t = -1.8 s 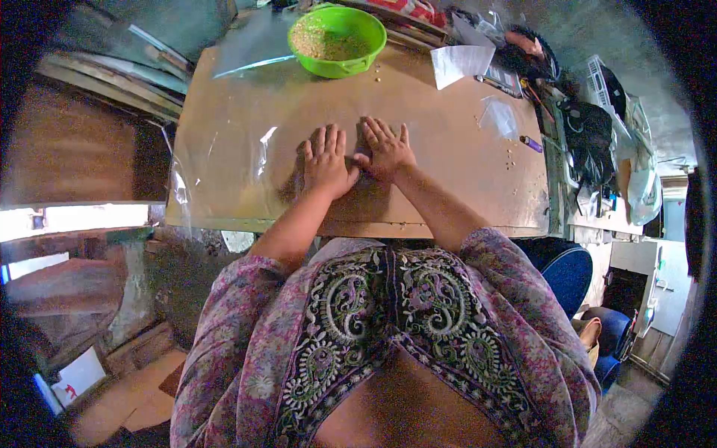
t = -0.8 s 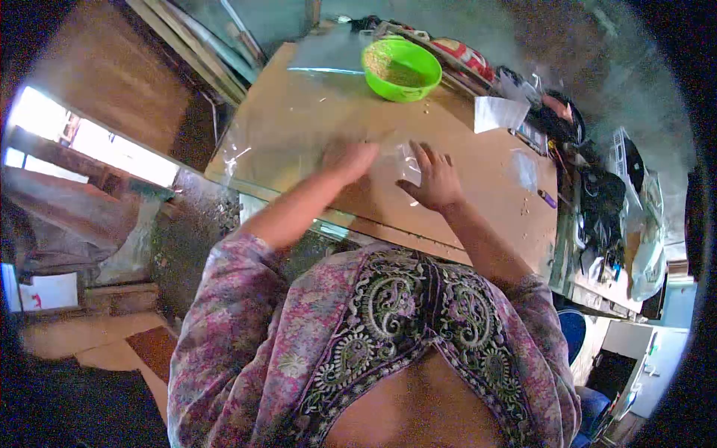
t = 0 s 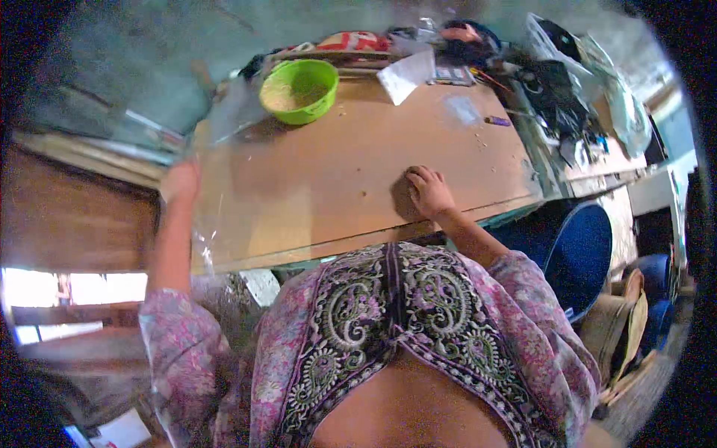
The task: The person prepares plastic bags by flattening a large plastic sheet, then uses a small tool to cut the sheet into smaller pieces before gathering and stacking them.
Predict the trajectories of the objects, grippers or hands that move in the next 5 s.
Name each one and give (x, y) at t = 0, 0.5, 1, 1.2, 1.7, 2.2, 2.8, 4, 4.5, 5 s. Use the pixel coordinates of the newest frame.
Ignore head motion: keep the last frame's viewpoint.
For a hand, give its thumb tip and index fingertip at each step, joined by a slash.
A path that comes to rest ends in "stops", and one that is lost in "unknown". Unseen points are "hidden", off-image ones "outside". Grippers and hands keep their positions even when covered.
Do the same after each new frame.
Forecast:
clear plastic sheet: (213, 202) (227, 199) (226, 209) stops
whitish stack of plastic bags: (406, 76) (406, 76) (408, 75) (412, 66) (359, 135) (391, 149) (312, 179) (418, 60) stops
long clear plastic bag: hidden hidden hidden hidden hidden hidden (522, 86) (422, 176) (391, 109) (414, 122)
left hand: (193, 161)/(187, 163) (269, 190)/(245, 180) (323, 197)/(304, 179) (324, 198)/(305, 179) (361, 185)/(349, 174) (358, 172)/(366, 178) (267, 195)/(267, 193) (427, 129)/(426, 128) (336, 107)/(346, 112) (378, 95)/(377, 89)
right hand: (414, 188)/(412, 172) (413, 184)/(409, 166) (392, 103)/(394, 94) (397, 100)/(399, 87) (370, 170)/(364, 163) (376, 168)/(380, 168) (554, 90)/(553, 93) (428, 130)/(431, 136) (417, 155)/(418, 146) (436, 109)/(438, 86)

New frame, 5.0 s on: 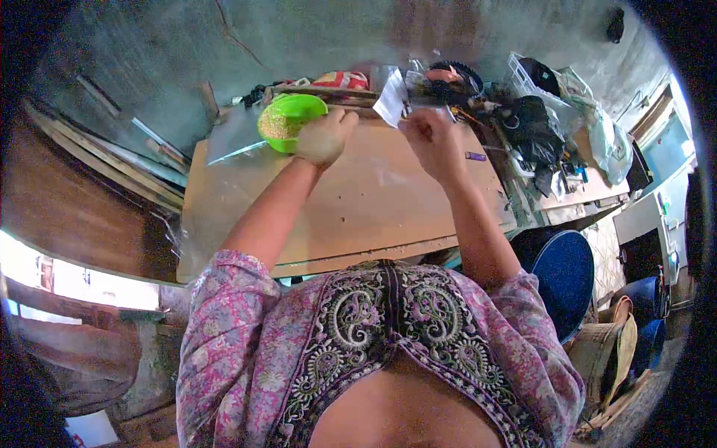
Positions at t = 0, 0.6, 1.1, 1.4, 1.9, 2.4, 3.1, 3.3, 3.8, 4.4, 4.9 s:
long clear plastic bag: (379, 151) (373, 152) (362, 145) (362, 148) (378, 161) (376, 194) (368, 215) (381, 207) (364, 218) (357, 218) (357, 214)
left hand: (349, 127)/(349, 122) (369, 129)/(357, 133) (325, 120)/(329, 127) (371, 146)/(385, 155) (335, 142)/(334, 149) (329, 173)/(325, 175) (323, 166)/(316, 153) (340, 190)/(327, 171) (318, 216)/(308, 194) (338, 207)/(326, 186) unknown
right hand: (397, 139)/(400, 118) (389, 116)/(389, 122) (405, 113)/(404, 117) (396, 124)/(393, 133) (427, 128)/(423, 136) (440, 173)/(442, 176) (433, 186)/(429, 195) (441, 193)/(444, 200) (437, 198)/(446, 190) (382, 201)/(382, 179) (424, 166)/(425, 158)

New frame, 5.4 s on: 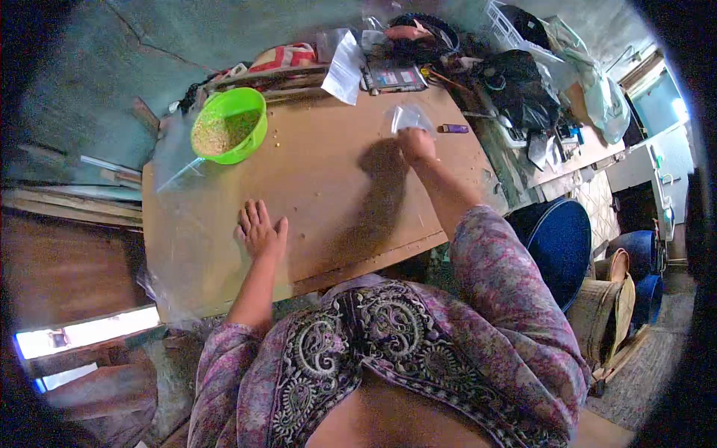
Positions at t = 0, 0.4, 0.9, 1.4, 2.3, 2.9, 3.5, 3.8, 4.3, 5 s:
small clear plastic bag: (410, 121) (405, 120) (405, 122) (396, 120) (354, 193) (351, 175) (392, 206) (400, 207) (400, 201) (410, 198)
right hand: (405, 135)/(405, 133) (396, 134)/(394, 129) (386, 151)/(387, 135) (393, 120)/(392, 113) (356, 173)/(356, 174) (389, 182)/(390, 177) (427, 210)/(420, 194) (419, 226)/(413, 210) (420, 214)/(408, 196) (414, 206)/(413, 183)

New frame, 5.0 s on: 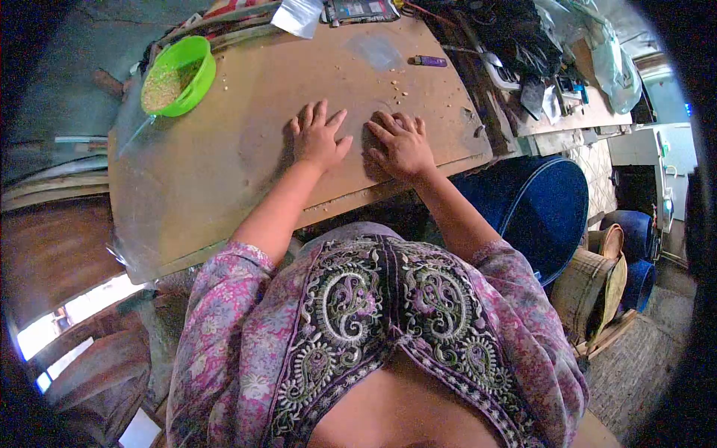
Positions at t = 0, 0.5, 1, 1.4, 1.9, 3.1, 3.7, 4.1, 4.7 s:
small dark cutting blade: (478, 131) (478, 131) (478, 131) (478, 131) (478, 131) (373, 116) (356, 118) stops
right hand: (373, 147)/(373, 120) (375, 143)/(374, 114) (374, 142)/(373, 114) (374, 143)/(375, 116) (384, 141)/(390, 120) (383, 115)/(383, 112) (364, 117)/(365, 113) stops

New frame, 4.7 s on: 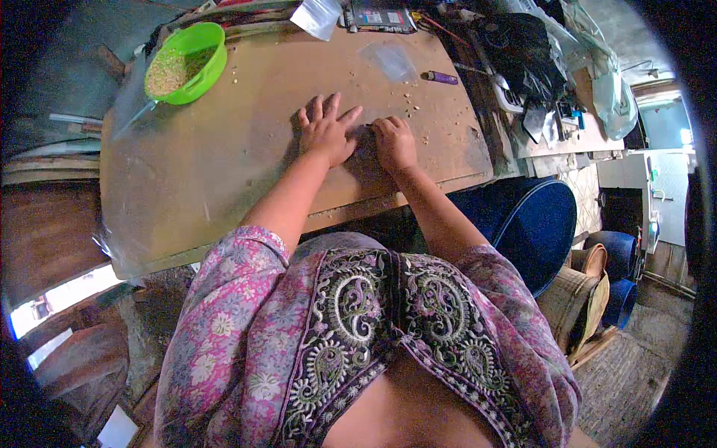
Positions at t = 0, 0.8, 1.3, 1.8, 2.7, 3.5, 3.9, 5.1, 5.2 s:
long clear plastic bag: (347, 143) (347, 143) (320, 141) (265, 162) (247, 168) (235, 172) stops
small dark cutting blade: (369, 125) (367, 121) (407, 131) (401, 146) (401, 145) (396, 146) (398, 145) (401, 140) (352, 133)
left hand: (351, 134)/(359, 105) (347, 136)/(358, 105) (346, 133)/(340, 101) (227, 162)/(236, 141) (209, 170)/(223, 153) (196, 183)/(194, 166) (203, 171)/(200, 150) (201, 178)/(198, 153) (200, 179)/(198, 154)
right hand: (378, 128)/(376, 123) (376, 124)/(375, 117) (412, 132)/(414, 130) (407, 147)/(411, 143) (410, 142)/(414, 141) (406, 143)/(409, 143) (407, 143)/(411, 142) (402, 139)/(403, 135) (358, 134)/(357, 129)

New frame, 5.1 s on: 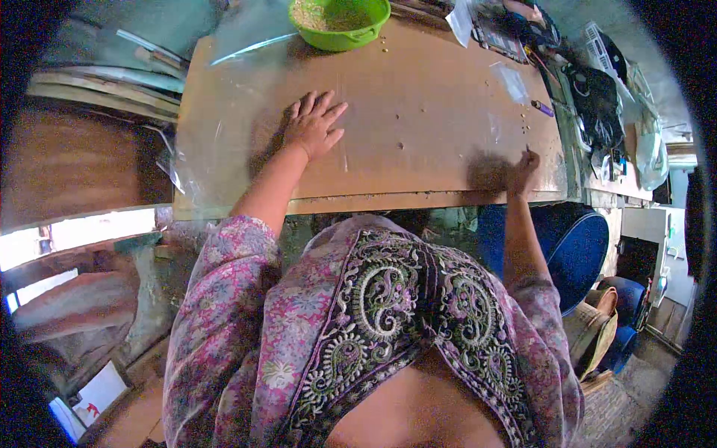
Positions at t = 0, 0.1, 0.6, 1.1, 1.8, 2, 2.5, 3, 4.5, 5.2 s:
long clear plastic bag: (361, 134) (361, 134) (361, 134) (361, 134) (361, 134) (361, 134) (361, 134) (361, 134) (357, 150) (353, 135)
small clear plastic bag: (491, 141) (491, 141) (491, 141) (491, 141) (491, 141) (491, 141) (491, 141) (491, 141) (552, 172) (496, 136)
small dark cutting blade: (528, 149) (502, 132) (366, 112) (366, 119) (357, 113) (356, 112) (356, 112) (365, 105) hidden hidden
left hand: (339, 127)/(344, 101) (338, 128)/(344, 101) (333, 129)/(344, 101) (335, 128)/(346, 99) (334, 128)/(346, 100) (331, 129)/(347, 99) (335, 128)/(346, 100) (333, 128)/(347, 99) (356, 135)/(330, 125) (350, 132)/(337, 125)
right hand: (521, 149)/(520, 146) (495, 135)/(493, 130) (374, 116)/(372, 110) (376, 127)/(372, 116) (366, 117)/(364, 110) (366, 118)/(363, 109) (366, 119)/(362, 110) (367, 114)/(365, 107) (567, 166)/(570, 169) (504, 143)/(511, 137)

